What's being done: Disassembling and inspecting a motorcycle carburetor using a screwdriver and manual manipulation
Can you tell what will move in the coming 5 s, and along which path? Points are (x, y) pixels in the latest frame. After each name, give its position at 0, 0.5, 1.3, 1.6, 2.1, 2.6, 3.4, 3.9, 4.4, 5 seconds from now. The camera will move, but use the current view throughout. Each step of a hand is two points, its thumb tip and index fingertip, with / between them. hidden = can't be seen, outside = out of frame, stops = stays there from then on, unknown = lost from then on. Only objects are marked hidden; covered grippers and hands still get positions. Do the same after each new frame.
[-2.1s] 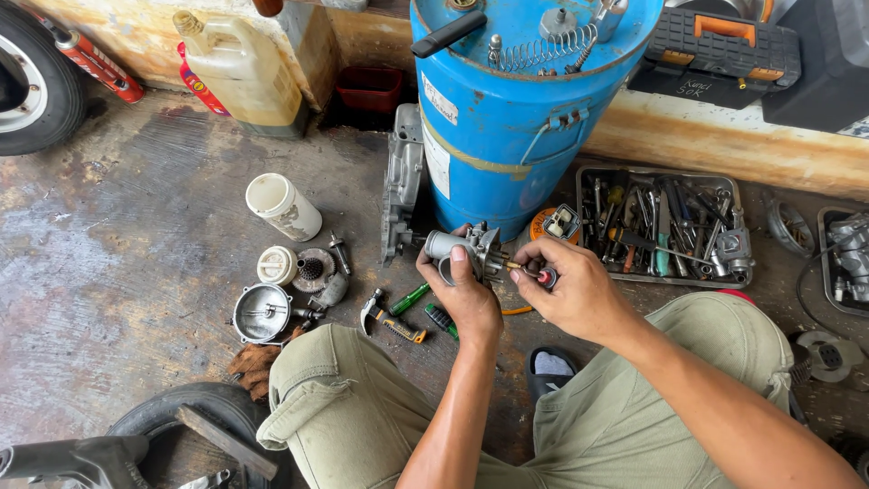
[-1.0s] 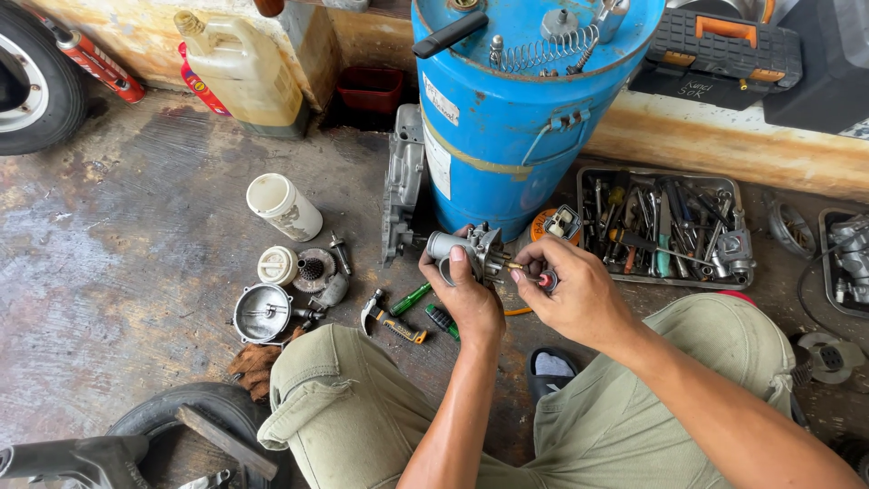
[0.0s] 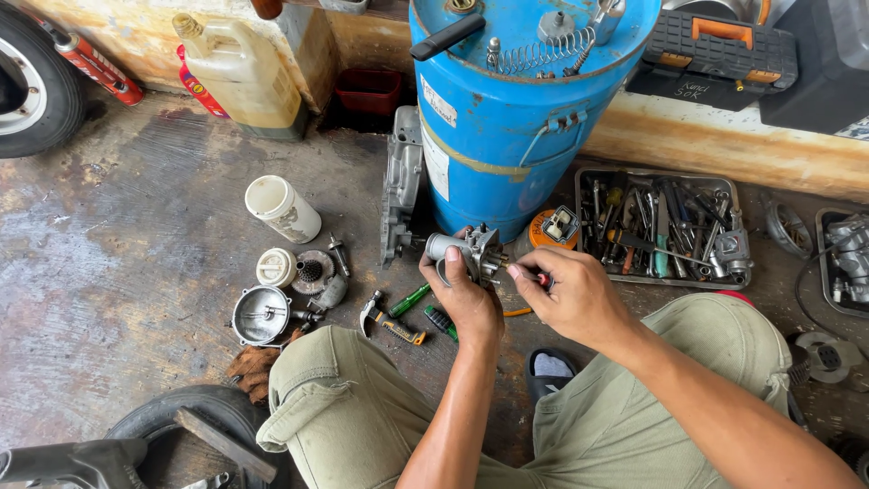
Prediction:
silver carburetor body: (466, 254) (467, 254) (467, 254) (482, 257) (484, 255) (477, 237) (491, 233) (508, 228) (515, 229) (519, 223)
stubby screwdriver with red and silver handle: (542, 280) (541, 280) (550, 279) (568, 274) (571, 273) (663, 125) (662, 126) (587, 238) (583, 250) (597, 254)
long brass jet tube: hidden hidden (515, 261) (525, 253) (526, 254) (621, 101) (609, 68) stops
left hand: (449, 251)/(436, 246) (449, 249)/(439, 245) (434, 245)/(437, 243) (436, 242)/(472, 239) (437, 239)/(486, 228) (430, 212)/(466, 213) (447, 217)/(484, 209) (473, 226)/(468, 213) (508, 248)/(476, 210) (549, 264)/(498, 223)
right hand: (520, 275)/(521, 281) (521, 277)/(518, 279) (526, 272)/(522, 264) (536, 260)/(528, 250) (537, 260)/(531, 248) (629, 115)/(631, 100) (636, 130)/(628, 110) (543, 267)/(547, 201) (532, 277)/(546, 204) (545, 261)/(547, 251)

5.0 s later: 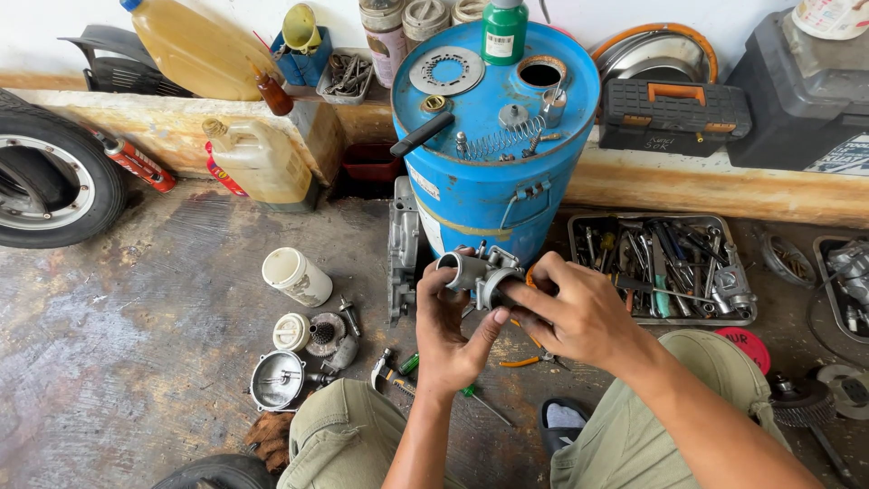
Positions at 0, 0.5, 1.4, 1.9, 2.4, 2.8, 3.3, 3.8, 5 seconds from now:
silver carburetor body: (482, 276) (484, 279) (480, 278) (475, 287) (438, 284) stops
stubby screwdriver with red and silver handle: (553, 298) (563, 301) (558, 298) (543, 298) (509, 314) (504, 315) (504, 316) (508, 323) (520, 311)
left hand: (509, 311)/(460, 278) (518, 308)/(451, 264) (452, 285)/(449, 254) (424, 274)/(456, 255) (400, 270)/(407, 268) (404, 275)/(404, 268) (405, 275)/(405, 268) (416, 279)/(407, 272) (419, 276)/(414, 278)
right hand: (513, 307)/(510, 298) (530, 310)/(524, 259) (534, 309)/(515, 264) (529, 313)/(519, 276) (509, 322)/(493, 318) (502, 320)/(486, 318) (500, 321)/(486, 319) (490, 323)/(484, 323) (501, 317)/(500, 307)

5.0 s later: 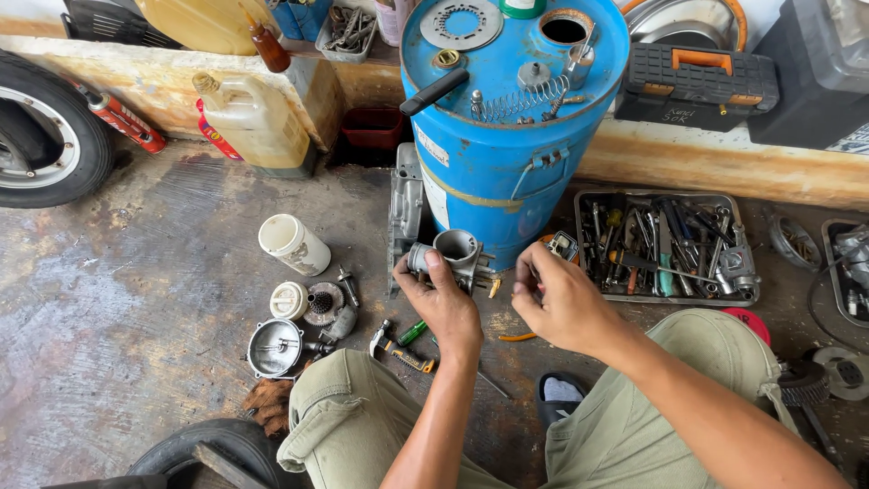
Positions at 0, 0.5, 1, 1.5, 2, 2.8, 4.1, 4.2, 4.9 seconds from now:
silver carburetor body: (451, 261) (460, 263) (462, 265) (463, 264) (464, 267) (463, 267) (464, 251) (464, 259) (463, 278)
stubby screwdriver with red and silver handle: (538, 289) (528, 288) (530, 288) (531, 289) (531, 290) (532, 292) (597, 236) (615, 213) (566, 204)
small brass pilot jet: hidden (501, 278) (501, 277) (502, 277) (502, 278) (502, 278) (551, 220) (571, 197) hidden
left hand: (434, 250)/(427, 251) (442, 254)/(435, 256) (445, 256)/(437, 258) (445, 256)/(437, 259) (445, 258)/(436, 260) (444, 257)/(436, 258) (439, 255)/(440, 244) (452, 276)/(452, 251) (447, 289)/(444, 280)
right hand: (517, 295)/(516, 284) (501, 292)/(503, 288) (502, 292)/(503, 289) (500, 296)/(505, 286) (507, 294)/(507, 294) (505, 299)/(505, 289) (566, 235)/(562, 227) (583, 213)/(585, 200) (552, 208)/(546, 192)

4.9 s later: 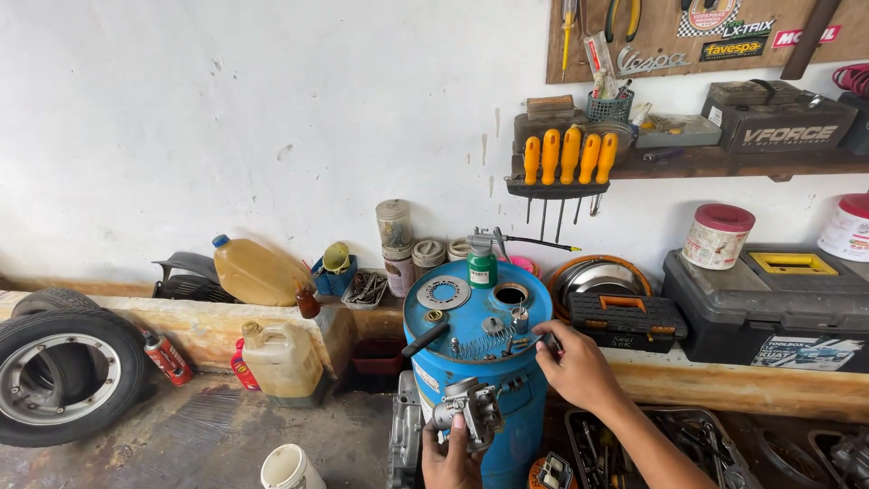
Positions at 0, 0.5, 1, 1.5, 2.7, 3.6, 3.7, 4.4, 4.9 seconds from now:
silver carburetor body: (468, 412) (514, 336) (517, 344) (516, 348) (509, 344) (513, 350) (513, 352) (502, 355) (492, 351)
stubby screwdriver with red and silver handle: (551, 345) (573, 372) (572, 373) (570, 371) (564, 372) (562, 363) stops
left hand: (453, 422)/(452, 413) (471, 333)/(507, 321) (475, 341)/(507, 320) (480, 343)/(498, 317) (496, 370)/(486, 323) (512, 384)/(505, 326) (512, 387)/(506, 329) (496, 392)/(489, 337) (466, 345)/(471, 318)
right hand: (540, 349)/(534, 334) (524, 397)/(543, 312) (524, 387)/(543, 317) (528, 388)/(542, 325) (525, 382)/(526, 323) (530, 369)/(523, 329) (528, 369)/(521, 331) (524, 381)/(524, 338) (541, 365)/(528, 328)

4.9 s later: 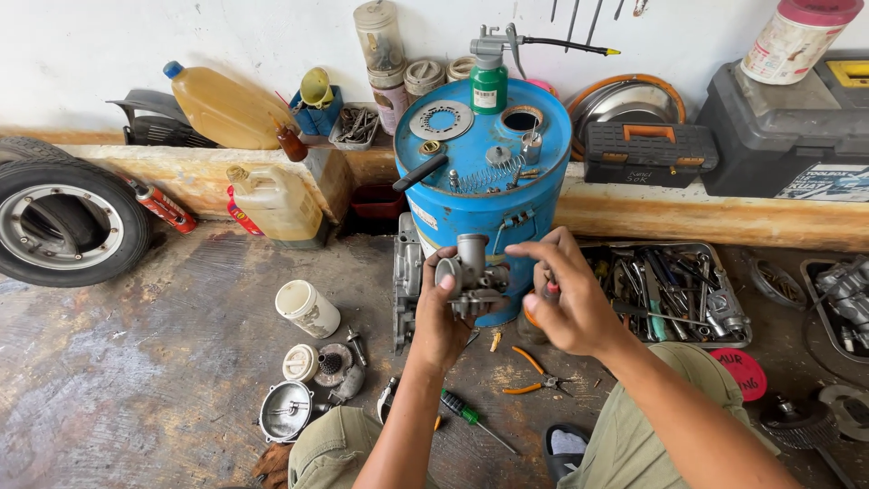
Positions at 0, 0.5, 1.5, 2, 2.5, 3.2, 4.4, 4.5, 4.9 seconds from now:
stubby screwdriver with red and silver handle: (551, 287) (540, 287) (510, 291) stops
left hand: (444, 273)/(450, 245) (439, 258)/(450, 250) (449, 256)/(452, 250) (451, 258)/(448, 253) (458, 260)/(456, 257) (457, 262)/(452, 254) (459, 267)/(446, 254) (452, 267)/(442, 255) (445, 267)/(433, 256)
right hand: (525, 290)/(511, 251) (525, 292)/(528, 278) (501, 304)/(499, 276) (504, 303)/(499, 287) (508, 306)/(498, 297) (508, 303)/(503, 292) (508, 310)/(499, 295) (507, 308)/(502, 291) (501, 303)/(496, 288)

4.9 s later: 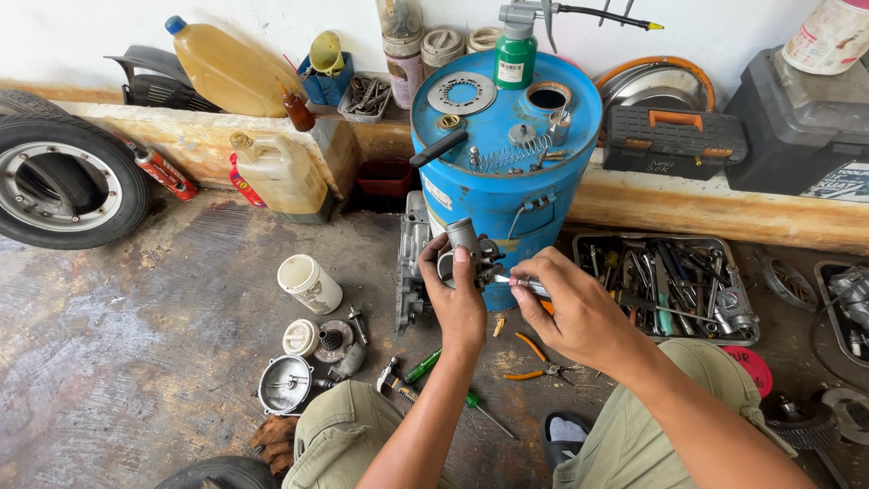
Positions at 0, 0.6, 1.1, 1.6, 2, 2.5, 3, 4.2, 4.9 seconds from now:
left hand: (458, 251)/(444, 238) (458, 250)/(449, 240) (459, 246)/(450, 236) (472, 250)/(463, 237) (483, 250)/(469, 239) (486, 252)/(463, 239) (481, 250)/(458, 235) (478, 251)/(451, 231) (478, 250)/(449, 228)
right hand: (518, 291)/(513, 275) (520, 298)/(518, 293) (524, 295)/(513, 275) (526, 290)/(519, 282) (540, 283)/(529, 290) (530, 291)/(521, 263) (528, 297)/(514, 274) stops

